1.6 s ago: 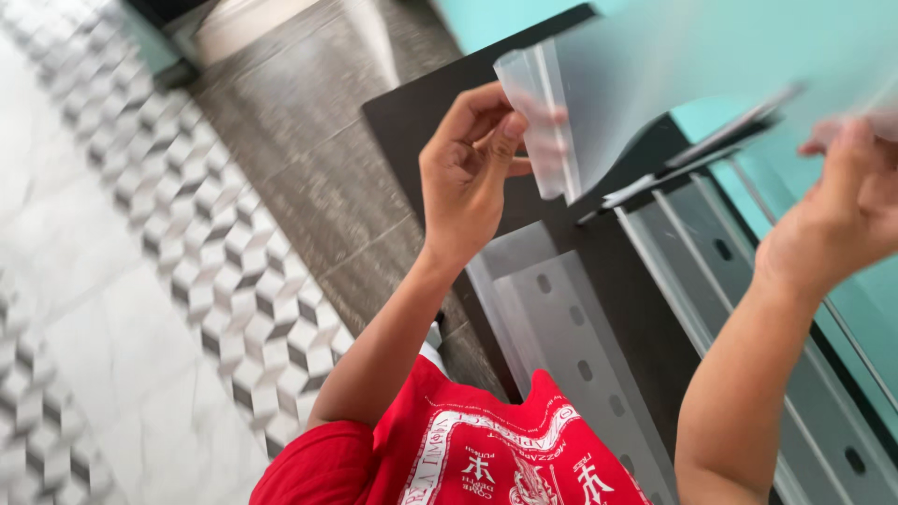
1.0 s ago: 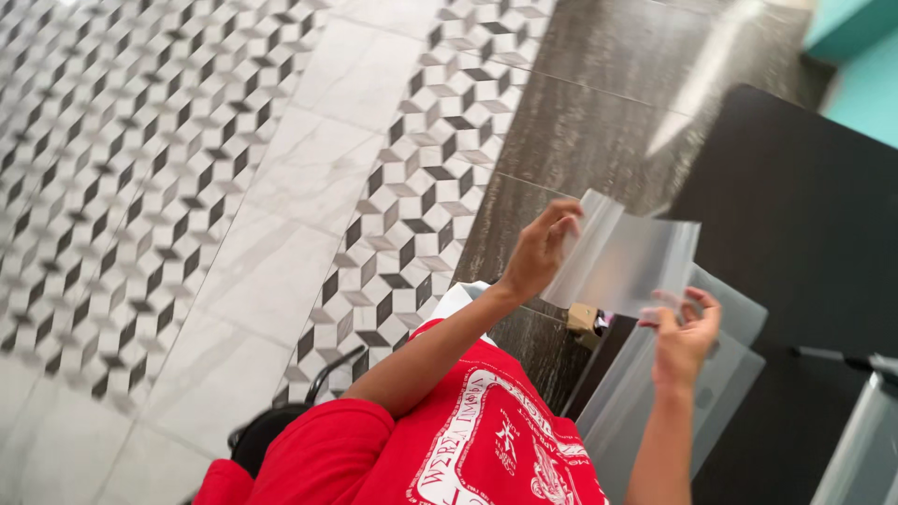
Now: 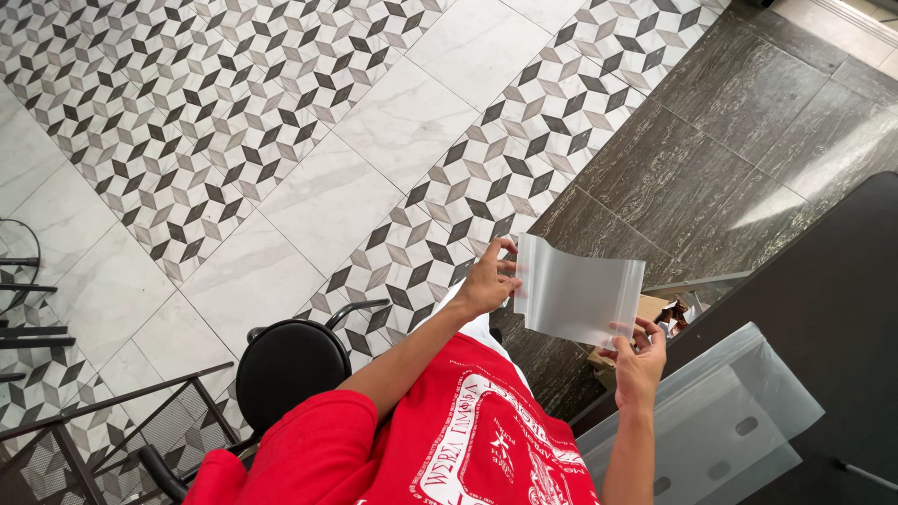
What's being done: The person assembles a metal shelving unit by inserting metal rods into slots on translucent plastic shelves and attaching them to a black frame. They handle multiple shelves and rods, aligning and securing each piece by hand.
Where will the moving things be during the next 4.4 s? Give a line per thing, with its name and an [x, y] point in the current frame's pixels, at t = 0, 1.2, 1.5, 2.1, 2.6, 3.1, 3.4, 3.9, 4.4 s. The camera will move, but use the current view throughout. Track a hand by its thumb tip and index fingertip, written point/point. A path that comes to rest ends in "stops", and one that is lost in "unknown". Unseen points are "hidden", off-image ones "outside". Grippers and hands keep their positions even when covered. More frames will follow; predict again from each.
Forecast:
translucent plastic side panel: [579, 296] [586, 299] [590, 296] [594, 291] [589, 289] [591, 292] [590, 292] [599, 278] [678, 270]
left hand: [518, 282]/[514, 254] [526, 283]/[530, 277] [531, 278]/[530, 268] [536, 270]/[532, 257] [536, 262]/[527, 247] [527, 265]/[531, 240] [529, 263]/[530, 235] [534, 228]/[534, 227] [606, 225]/[616, 228]
right hand: [616, 335]/[633, 318] [622, 332]/[627, 321] [624, 330]/[629, 319] [623, 327]/[627, 315] [621, 323]/[625, 313] [627, 330]/[630, 320] [628, 330]/[631, 321] [639, 317]/[642, 308] [721, 327]/[737, 323]

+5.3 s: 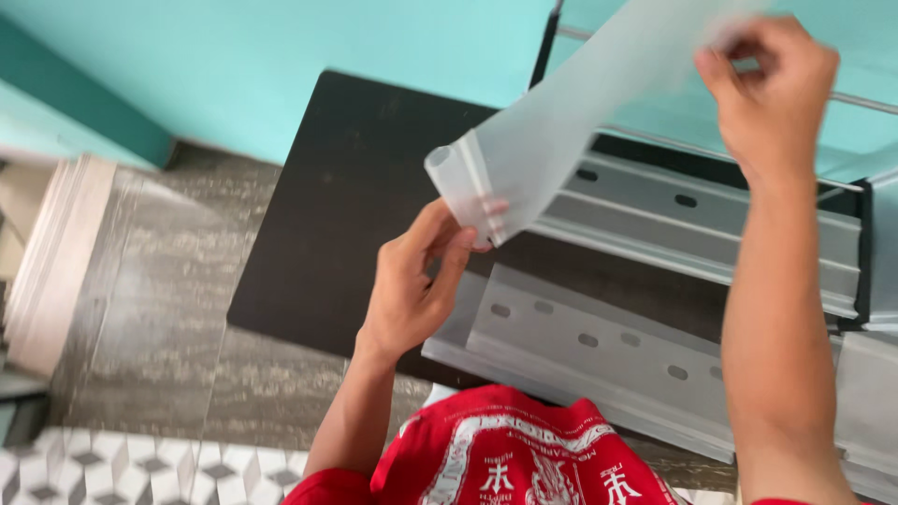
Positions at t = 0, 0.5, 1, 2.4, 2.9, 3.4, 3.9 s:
translucent plastic side panel: [575, 105] [554, 36] [519, 24] outside [546, 22] [536, 33] [556, 53]
left hand: [468, 235]/[482, 200] [504, 129]/[497, 99] [515, 105]/[504, 67] [565, 113]/[554, 71] [553, 126]/[540, 87] [537, 120]/[529, 88] [552, 130]/[544, 104]

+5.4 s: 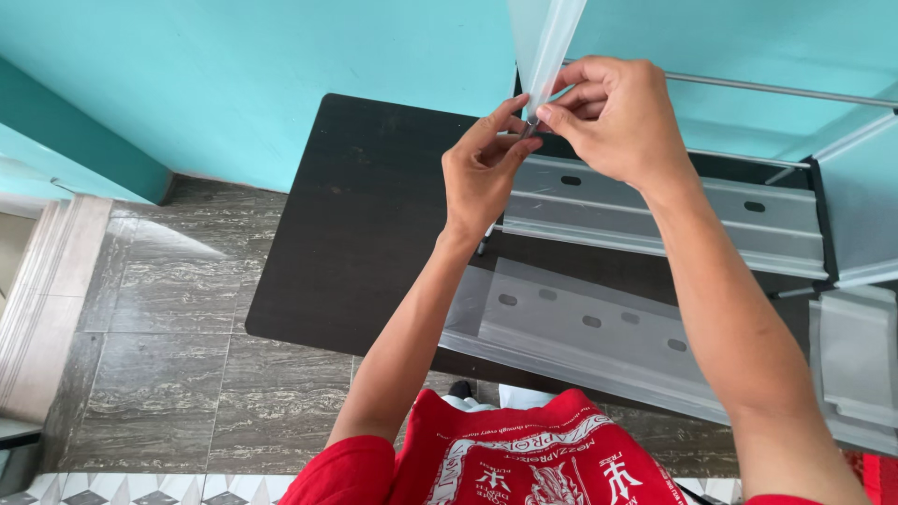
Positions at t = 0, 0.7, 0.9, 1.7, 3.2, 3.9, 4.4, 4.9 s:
translucent plastic side panel: [543, 39] [556, 37] [555, 34] [553, 34] [518, 51] [490, 118] [659, 212] [659, 212]
long translucent shelf with holes: [589, 330] [589, 330] [589, 330] [589, 330] [589, 330] [589, 330] [586, 362] [671, 356]
left hand: [531, 143]/[523, 100] [545, 110]/[539, 74] [542, 106]/[538, 69] [542, 102]/[535, 71] [531, 160]/[513, 136] [438, 175]/[437, 141] [455, 223]/[457, 195] [394, 322]/[402, 312]
right hand: [544, 110]/[551, 89] [557, 79]/[570, 61] [560, 68]/[572, 50] [569, 18]/[571, 5] [524, 117]/[541, 116] [513, 197]/[523, 169] [457, 370]/[472, 337] [549, 356]/[555, 338]

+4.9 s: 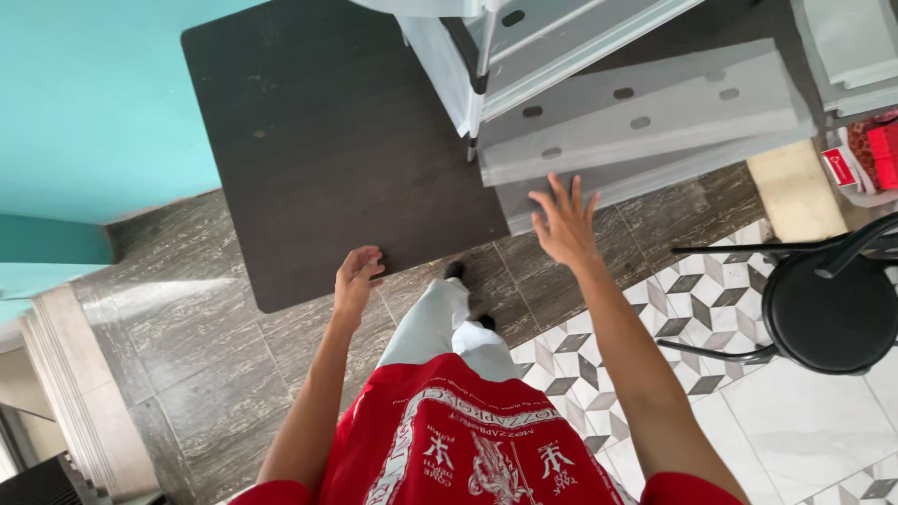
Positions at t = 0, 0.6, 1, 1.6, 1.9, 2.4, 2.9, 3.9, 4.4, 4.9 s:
translucent plastic side panel: [421, 6] [421, 6] [421, 6] [421, 6] [517, 18] [556, 7] outside outside outside outside
black-framed rack with metal rods: [547, 35] [547, 35] outside [470, 12] stops
long translucent shelf with holes: [645, 140] [529, 177] stops
left hand: [372, 262]/[375, 249] [401, 69]/[382, 29] outside outside outside outside outside outside outside outside
right hand: [535, 214]/[533, 194] [532, 172]/[556, 143] [537, 134]/[555, 123] [517, 152]/[548, 143] [477, 131]/[480, 123] [582, 41]/[658, 28] [583, 91]/[585, 86] outside outside outside

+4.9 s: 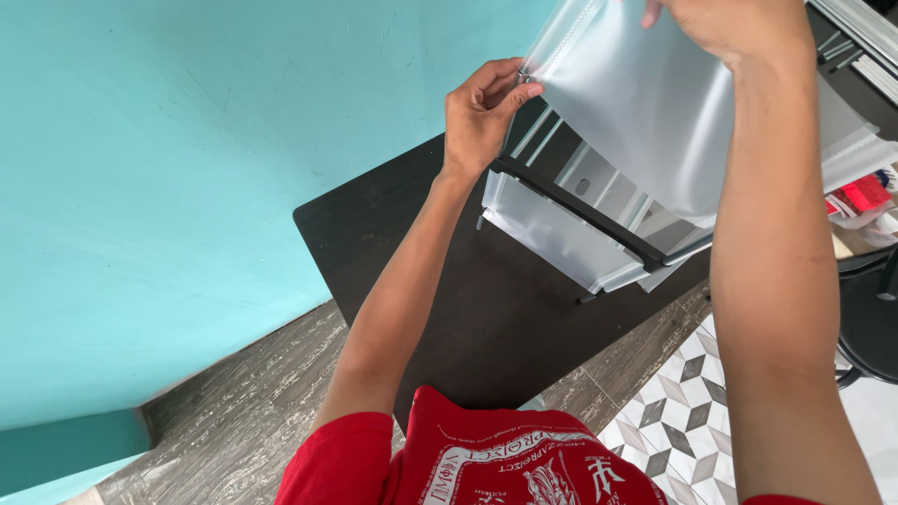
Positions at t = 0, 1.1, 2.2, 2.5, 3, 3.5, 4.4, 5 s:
translucent plastic side panel: [673, 119] [693, 127] [693, 113] [680, 115] [694, 112] [701, 118] [709, 120] [698, 119]
left hand: [538, 88]/[528, 61] [544, 86]/[534, 76] [533, 85]/[542, 65] [532, 84]/[540, 65] [533, 83]/[542, 61] [533, 78]/[557, 71] [536, 78]/[553, 64] [535, 77]/[548, 60]

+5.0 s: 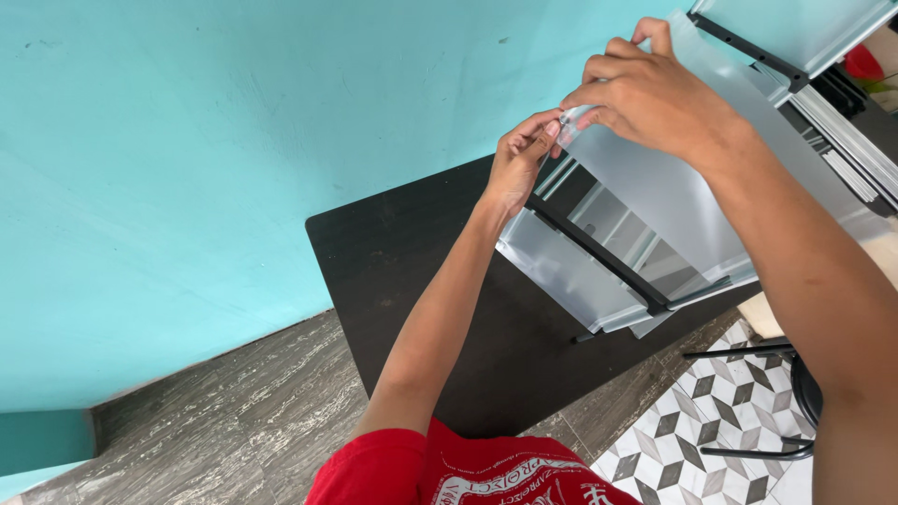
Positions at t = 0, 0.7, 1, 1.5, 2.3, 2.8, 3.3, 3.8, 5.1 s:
translucent plastic side panel: [688, 182] [689, 190] [696, 199] [692, 198] [690, 185] [677, 173] [682, 161] [681, 168] [679, 186]
left hand: [556, 126]/[567, 113] [561, 132]/[564, 102] [575, 135]/[570, 115] [568, 137]/[555, 117] [566, 142]/[557, 122] [564, 142]/[555, 139] [567, 145]/[556, 132] [565, 140]/[555, 137] [568, 143]/[565, 129]

